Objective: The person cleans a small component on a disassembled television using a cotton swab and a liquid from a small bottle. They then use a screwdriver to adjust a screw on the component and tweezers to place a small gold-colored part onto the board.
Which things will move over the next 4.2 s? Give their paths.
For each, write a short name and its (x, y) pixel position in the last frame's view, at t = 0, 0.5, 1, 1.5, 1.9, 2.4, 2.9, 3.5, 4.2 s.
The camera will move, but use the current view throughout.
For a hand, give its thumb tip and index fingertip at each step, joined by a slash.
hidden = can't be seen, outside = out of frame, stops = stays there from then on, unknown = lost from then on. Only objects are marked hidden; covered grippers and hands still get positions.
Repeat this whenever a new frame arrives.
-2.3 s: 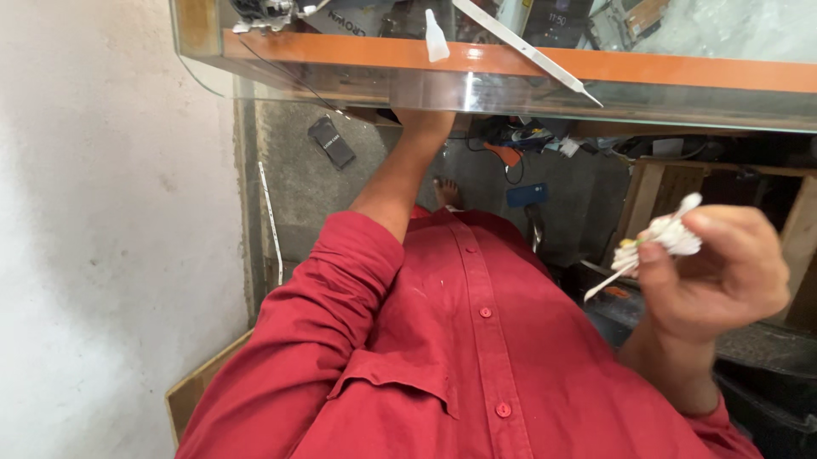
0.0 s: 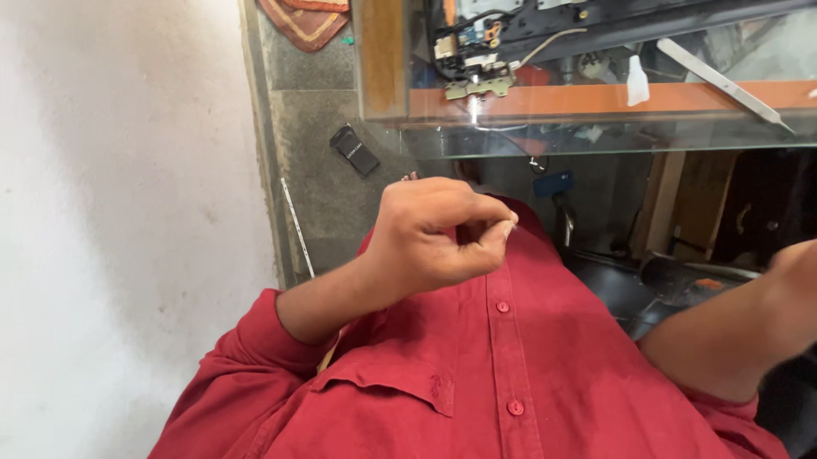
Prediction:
bundle of cotton swabs: hidden outside outside (701, 242) (659, 269) (676, 264) hidden hidden (706, 289)
single cotton swab: hidden hidden outside (697, 208) (696, 250) (698, 234) (672, 243) (702, 216) (736, 228)
left hand: (506, 227)/(507, 219) (576, 228)/(556, 224) (668, 271)/(662, 253) (705, 201)/(695, 187) (711, 234)/(707, 236) (708, 219)/(700, 218) (656, 215)/(647, 228) (635, 156)/(646, 176) (712, 237)/(697, 237)

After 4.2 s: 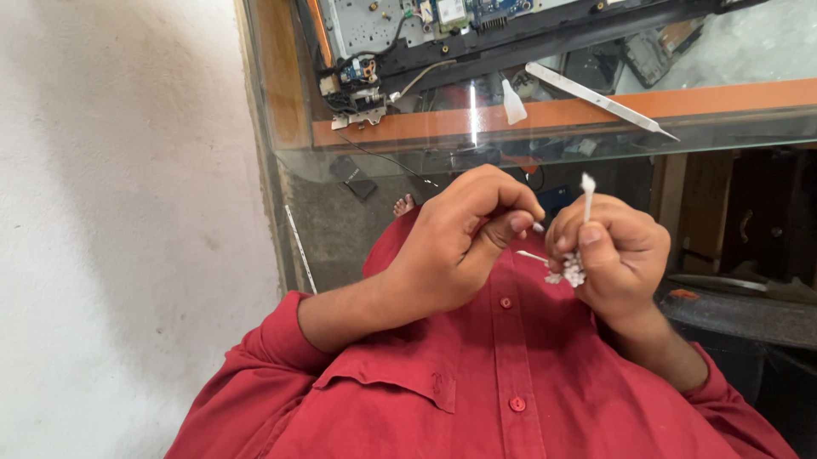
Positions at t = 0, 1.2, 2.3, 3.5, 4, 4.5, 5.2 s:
bundle of cotton swabs: (568, 268) (558, 290) (533, 284) (577, 305) hidden hidden hidden
single cotton swab: (587, 210) (548, 237) (528, 257) (619, 255) (686, 49) (676, 21) hidden
small tuft of cotton: (537, 227) hidden hidden hidden (476, 253) (520, 187) (513, 160)
left hand: (523, 213)/(521, 215) (531, 215)/(534, 216) (530, 237)/(525, 260) (496, 246)/(490, 258) (472, 239)/(466, 246) (503, 176)/(508, 184) (476, 165)/(463, 158)
right hand: (586, 222)/(568, 248) (561, 251)/(545, 273) (521, 255)/(531, 254) (623, 271)/(588, 268) (705, 62)/(729, 45) (674, 69)/(673, 49) (509, 158)/(518, 145)

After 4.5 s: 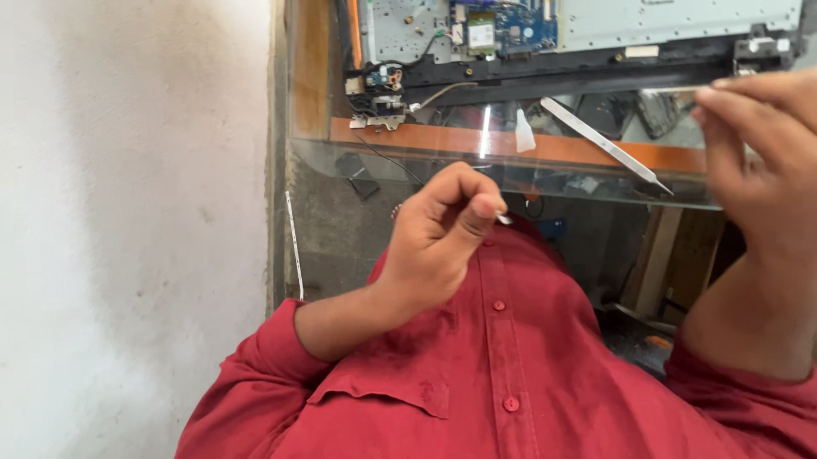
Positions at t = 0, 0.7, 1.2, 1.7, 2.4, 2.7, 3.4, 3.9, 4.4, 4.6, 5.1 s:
blue precision screwdriver: outside outside outside outside outside outside outside outside (536, 189) (523, 180) (514, 144)
small tuft of cotton: (504, 219) (503, 192) (334, 166) (335, 157) (340, 170) (342, 177) hidden hidden hidden hidden hidden
left hand: (489, 206)/(494, 214) (463, 190)/(452, 181) (293, 153)/(285, 110) (293, 139)/(282, 113) (294, 159)/(292, 120) (295, 170)/(293, 131) (276, 120)/(257, 88) (284, 105)/(254, 79) (301, 50)/(267, 28) (307, 50)/(269, 25) (297, 39)/(269, 14)
right hand: (675, 135)/(676, 116) (499, 189)/(510, 179) (376, 202)/(366, 206) (369, 189)/(375, 175) (380, 204)/(375, 192) (376, 210)/(378, 199) (464, 92)/(466, 79) (432, 3)/outside (531, 170)/(555, 145) (521, 172)/(552, 140) (515, 111)/(537, 92)

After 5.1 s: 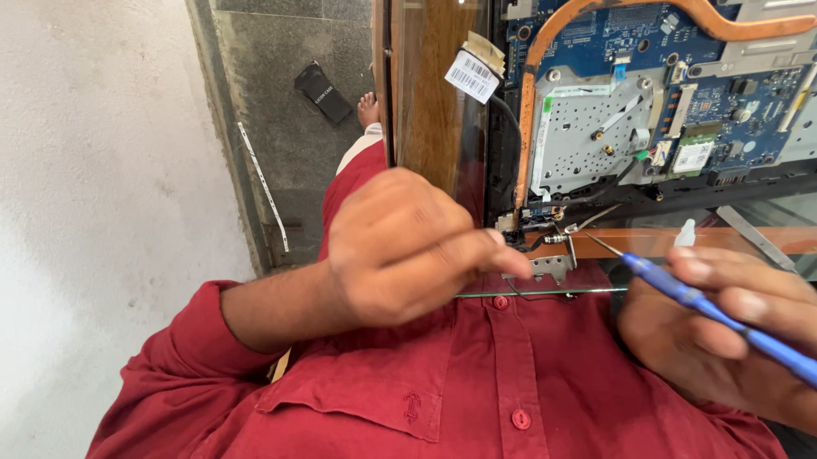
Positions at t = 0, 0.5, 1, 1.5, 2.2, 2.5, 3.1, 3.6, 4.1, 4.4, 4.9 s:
blue precision screwdriver: (715, 312) (690, 340) (643, 342) (647, 334) (629, 339) (665, 340) (682, 348) (733, 350) (760, 341) (744, 341) (736, 292)
small tuft of cotton: hidden hidden (568, 334) (576, 335) (588, 336) (593, 337) (583, 350) (578, 295) (573, 243) (570, 214) (571, 204)
left hand: (532, 273)/(491, 239) (575, 355)/(561, 320) (543, 365)/(546, 360) (556, 347)/(561, 333) (564, 355)/(583, 330) (573, 349)/(585, 324) (577, 348)/(583, 336) (557, 328)/(575, 308) (540, 249)/(556, 230) (550, 234)/(550, 216) (560, 220)/(548, 218)
right hand: (742, 303)/(753, 262) (625, 348)/(625, 315) (582, 343)/(580, 325) (584, 333)/(586, 318) (576, 347)/(588, 328) (597, 333)/(608, 320) (597, 329)/(612, 309) (630, 312)/(649, 288) (701, 308)/(694, 278) (676, 307)/(676, 285) (705, 307)/(709, 277)

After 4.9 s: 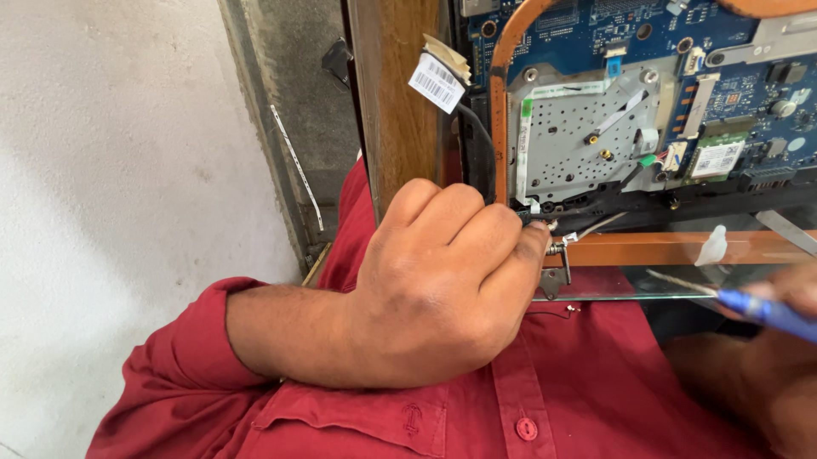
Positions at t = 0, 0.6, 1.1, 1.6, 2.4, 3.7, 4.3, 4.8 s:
blue precision screwdriver: (772, 314) (709, 326) (703, 320) (694, 321) (706, 266) (699, 294) (722, 323) (679, 346)
left hand: (539, 241)/(524, 240) (536, 240)/(524, 232) (530, 248)/(524, 236) (540, 250)/(531, 243) (513, 280)/(502, 264) (504, 293)/(485, 279) (509, 286)/(492, 280) (506, 301)/(484, 294)
right hand: (733, 328)/(740, 294) (660, 294)/(684, 258) (645, 276)/(679, 248) (625, 276)/(649, 253) (644, 235)/(673, 216) (618, 270)/(654, 242) (675, 279)/(691, 268) (628, 271)/(646, 274)

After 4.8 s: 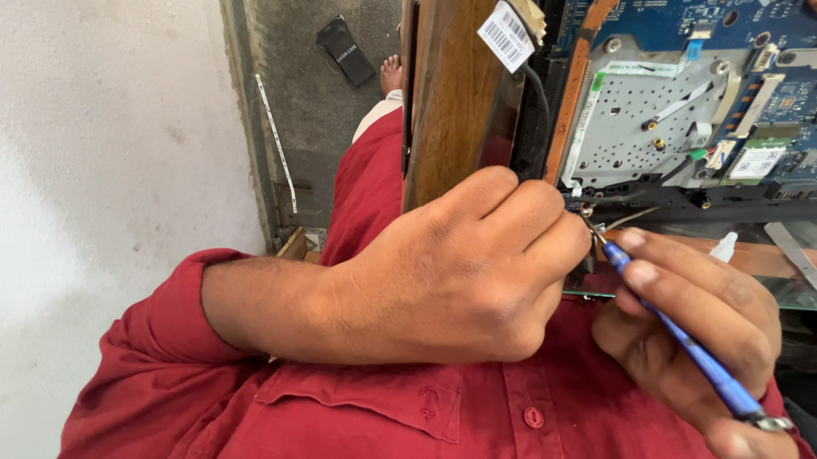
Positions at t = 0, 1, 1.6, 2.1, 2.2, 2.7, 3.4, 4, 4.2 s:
blue precision screwdriver: (680, 338) (724, 294) (728, 302) (711, 309) (724, 310) (709, 329) outside (736, 271) (718, 273)
right hand: (635, 266)/(657, 267) (673, 260)/(676, 241) (674, 262)/(688, 246) (652, 266)/(699, 255) (681, 275)/(709, 257) (656, 260)/(752, 315) outside (664, 241)/outside (653, 240)/outside

